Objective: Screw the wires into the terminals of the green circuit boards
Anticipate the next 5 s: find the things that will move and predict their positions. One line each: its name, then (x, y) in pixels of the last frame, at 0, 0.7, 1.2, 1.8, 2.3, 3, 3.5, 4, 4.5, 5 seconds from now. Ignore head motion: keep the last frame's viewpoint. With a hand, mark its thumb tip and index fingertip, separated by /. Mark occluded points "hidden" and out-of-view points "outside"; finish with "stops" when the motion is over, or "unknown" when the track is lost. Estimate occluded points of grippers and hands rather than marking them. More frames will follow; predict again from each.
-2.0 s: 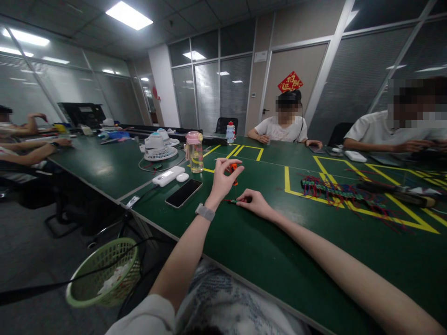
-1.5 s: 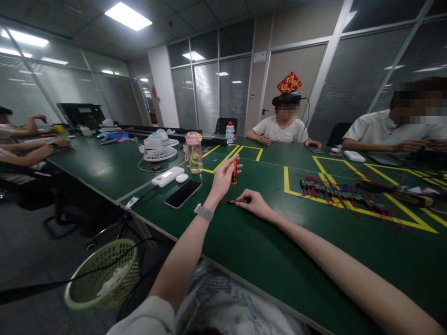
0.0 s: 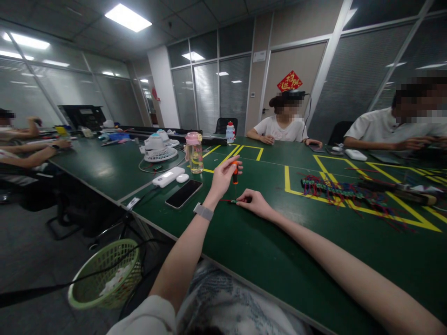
smartphone: (184, 194) (184, 194) (184, 194) (184, 194) (184, 194) (185, 192) (148, 177) (138, 181) (142, 180) (143, 180)
left hand: (236, 164)/(240, 158) (235, 163)/(240, 156) (239, 166)/(240, 158) (238, 166)/(240, 159) (237, 165)/(241, 158) (195, 194)/(183, 191) (163, 176)/(134, 178) (158, 179)/(115, 188) (162, 177)/(120, 186) (162, 177)/(119, 185)
right hand: (237, 203)/(237, 202) (238, 203)/(237, 202) (237, 203)/(237, 202) (237, 203)/(237, 202) (233, 198)/(234, 189) (226, 182)/(227, 183) stops

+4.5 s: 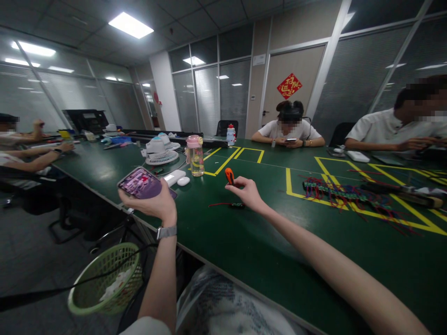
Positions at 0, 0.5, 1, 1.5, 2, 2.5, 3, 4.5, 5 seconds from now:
smartphone: (143, 184) (145, 184) (147, 183) (149, 182) (150, 181) (162, 178) (189, 192) (187, 196) (187, 196)
left hand: (163, 181)/(121, 190) (164, 181)/(121, 189) (165, 181)/(124, 187) (169, 181)/(128, 183) (170, 182)/(130, 183) (177, 182)/(145, 175) (196, 198)/(188, 184) (241, 168)/(244, 166) (241, 169)/(242, 165)
right hand: (226, 186)/(228, 188) (226, 186)/(228, 188) (226, 187)/(229, 189) (227, 186)/(229, 189) (227, 186)/(229, 189) (227, 186)/(229, 189) (227, 186)/(229, 189) (242, 206)/(239, 205) (240, 206)/(238, 203)

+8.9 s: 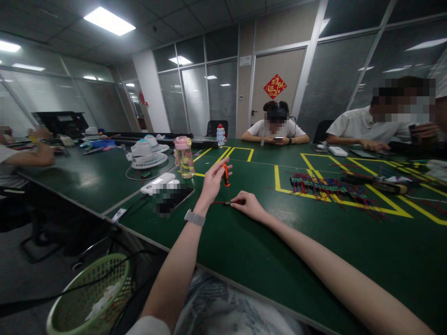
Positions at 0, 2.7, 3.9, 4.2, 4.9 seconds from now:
right hand: (232, 205)/(229, 203) (254, 195)/(249, 188) (233, 205)/(230, 204) stops

